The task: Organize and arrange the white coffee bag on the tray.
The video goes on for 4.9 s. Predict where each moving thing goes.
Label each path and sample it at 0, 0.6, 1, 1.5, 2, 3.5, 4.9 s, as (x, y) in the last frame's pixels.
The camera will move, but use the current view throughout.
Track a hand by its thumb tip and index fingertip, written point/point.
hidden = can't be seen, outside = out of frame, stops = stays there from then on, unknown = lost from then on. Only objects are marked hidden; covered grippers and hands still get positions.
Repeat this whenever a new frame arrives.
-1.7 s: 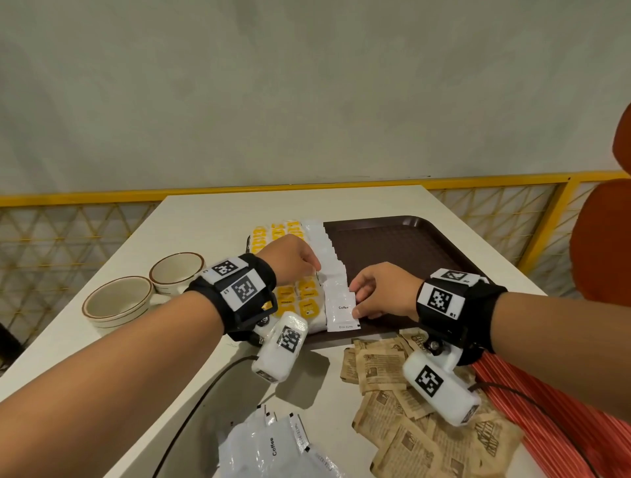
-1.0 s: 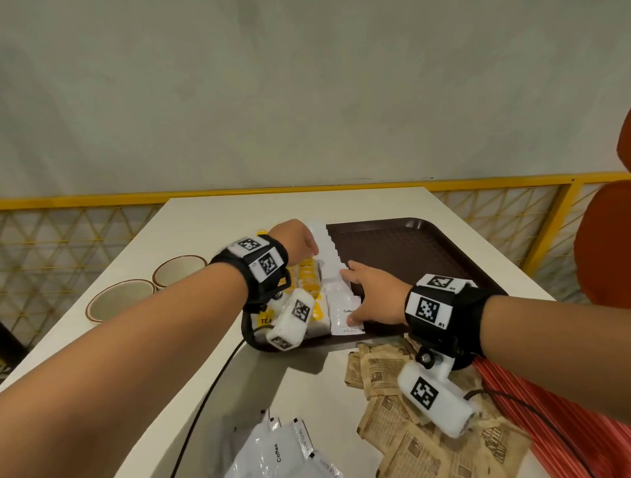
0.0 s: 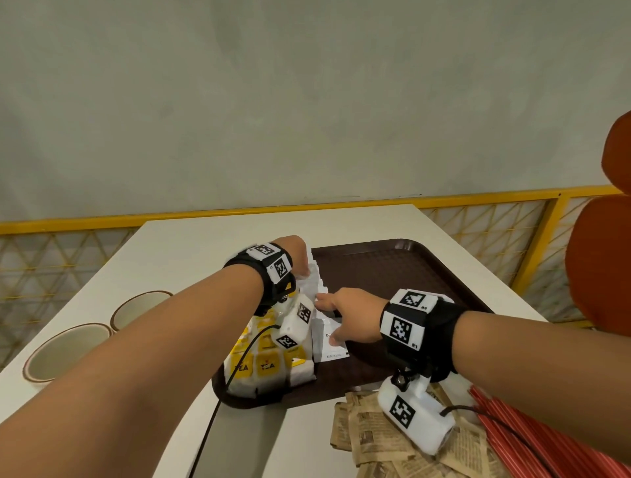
bunch of white coffee sachets: outside outside outside outside outside outside (279, 395)
left hand: (306, 270)/(297, 265) (294, 267)/(288, 264) (299, 276)/(295, 274) (304, 279)/(297, 276) (297, 282)/(297, 280) (238, 466)/(253, 437) (256, 383)/(264, 344)
right hand: (329, 337)/(322, 308) (331, 336)/(328, 305) (331, 331)/(321, 284) (342, 334)/(341, 314) (332, 310)/(321, 295) outside/(262, 455) (272, 386)/(264, 373)

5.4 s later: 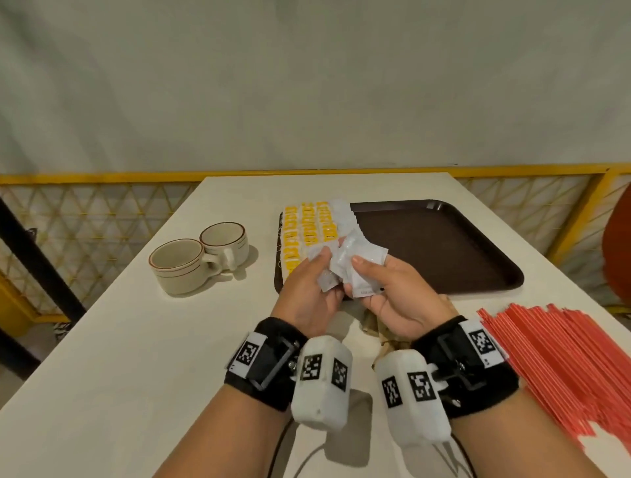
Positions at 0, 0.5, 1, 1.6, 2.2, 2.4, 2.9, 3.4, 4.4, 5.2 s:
bunch of white coffee sachets: (348, 264) (341, 280) (361, 275) (312, 268) (322, 282) (321, 293) (324, 275) (331, 282) (375, 270) (364, 272)
left hand: (326, 248)/(349, 242) (339, 265)/(346, 261) (321, 252)/(326, 252) (306, 248)/(320, 244) (329, 256)/(344, 267) (302, 237)/(342, 258) (342, 269)/(347, 283) (316, 246)/(344, 284) (339, 233)/(342, 245) (340, 205)/(355, 224)
right hand: (353, 258)/(342, 244) (345, 280)/(337, 267) (359, 267)/(354, 254) (378, 250)/(376, 241) (331, 284)/(323, 237) (310, 327)/(297, 258) (329, 295)/(320, 256) (335, 278)/(338, 267) (383, 270)/(379, 259) (364, 242)/(366, 236)

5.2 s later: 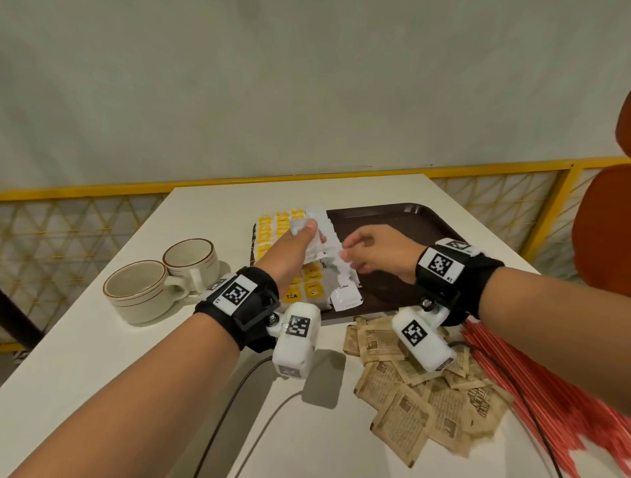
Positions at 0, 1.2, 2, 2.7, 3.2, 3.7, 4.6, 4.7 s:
left hand: (313, 217)/(330, 237) (331, 256)/(328, 258) (314, 253)/(330, 251) (327, 245)/(322, 246) (314, 236)/(313, 239) (317, 225)/(322, 229) (310, 233)/(318, 235) (307, 241)/(317, 244)
right hand: (340, 255)/(343, 247) (351, 285)/(354, 282) (364, 273)/(350, 263) (361, 283)/(348, 266) (360, 275)/(344, 262) (360, 267)/(339, 259) (364, 272)/(352, 257) (357, 283)/(340, 273)

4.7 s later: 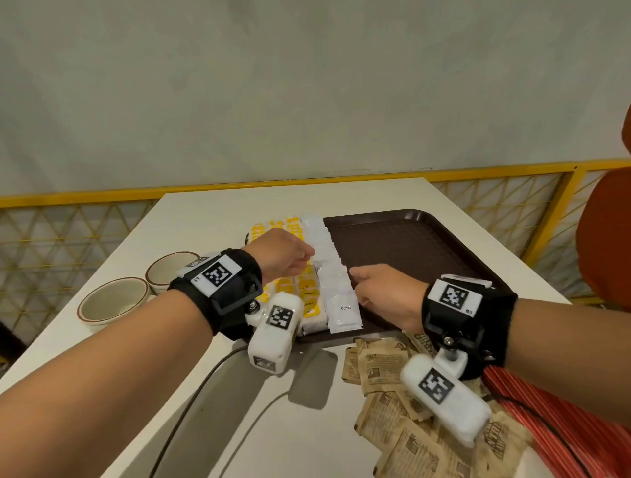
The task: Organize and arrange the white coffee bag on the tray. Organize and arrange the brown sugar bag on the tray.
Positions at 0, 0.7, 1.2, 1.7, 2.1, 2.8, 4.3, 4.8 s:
bunch of brown sugar packets: (419, 418) (419, 418) (430, 406) (410, 395) (382, 391) (349, 361) (351, 307) (350, 310)
left hand: (302, 254)/(314, 258) (306, 218)/(313, 238) (387, 414)/(397, 374) (396, 440)/(400, 397) (367, 423)/(372, 393) (324, 353)/(321, 335) (293, 306)/(314, 289) (305, 303)/(319, 284)
right hand: (356, 299)/(338, 288) (343, 265)/(342, 265) (474, 442)/(412, 357) (442, 451)/(399, 383) (404, 437)/(370, 390) (377, 366)/(366, 364) (350, 321)/(339, 308) (341, 329)/(330, 315)

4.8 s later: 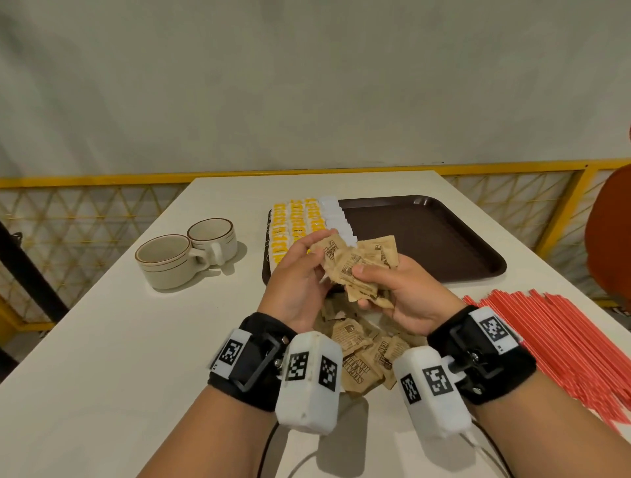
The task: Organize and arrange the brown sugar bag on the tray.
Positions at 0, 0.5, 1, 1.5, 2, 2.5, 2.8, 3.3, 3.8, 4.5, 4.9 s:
bunch of brown sugar packets: (359, 264) (362, 271) (367, 267) (365, 262) (373, 254) (376, 259) (364, 271) (363, 260) (360, 293) (361, 275) (363, 272)
left hand: (322, 250)/(334, 235) (322, 255)/(347, 256) (337, 256)/(342, 252) (322, 253)/(321, 257) (320, 247)/(331, 261) (323, 257)/(318, 250) (338, 258)/(335, 257) (337, 256)/(347, 252) (336, 255)/(361, 286) (351, 278)/(352, 272) (347, 278)/(352, 273)
right hand: (351, 269)/(342, 260) (358, 274)/(347, 265) (360, 265)/(353, 256) (368, 258)/(364, 249) (371, 251)/(368, 237) (367, 262)/(358, 243) (355, 273)/(347, 259) (360, 260)/(355, 252) (360, 301)/(355, 291) (357, 265)/(350, 263) (359, 271)/(348, 249)

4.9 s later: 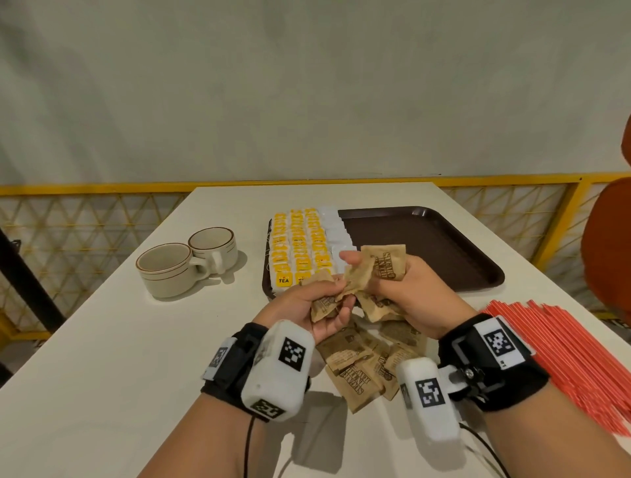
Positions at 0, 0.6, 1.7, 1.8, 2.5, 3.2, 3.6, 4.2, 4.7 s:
bunch of brown sugar packets: (363, 282) (357, 283) (361, 289) (360, 289) (339, 284) (323, 288) (322, 298) (332, 282) (336, 281)
left hand: (347, 288)/(352, 283) (327, 251)/(353, 267) (309, 258)/(303, 242) (326, 263)/(320, 253) (334, 263)/(328, 251) (305, 255)/(304, 253) (310, 265)/(315, 268) (327, 266)/(324, 252) (306, 242)/(341, 259)
right hand: (360, 280)/(349, 259) (350, 285)/(344, 271) (352, 286)/(349, 271) (359, 282)/(351, 274) (347, 292)/(343, 279) (346, 303)/(332, 271) (341, 306)/(326, 290) (344, 292)/(338, 270) (343, 281)/(337, 256)

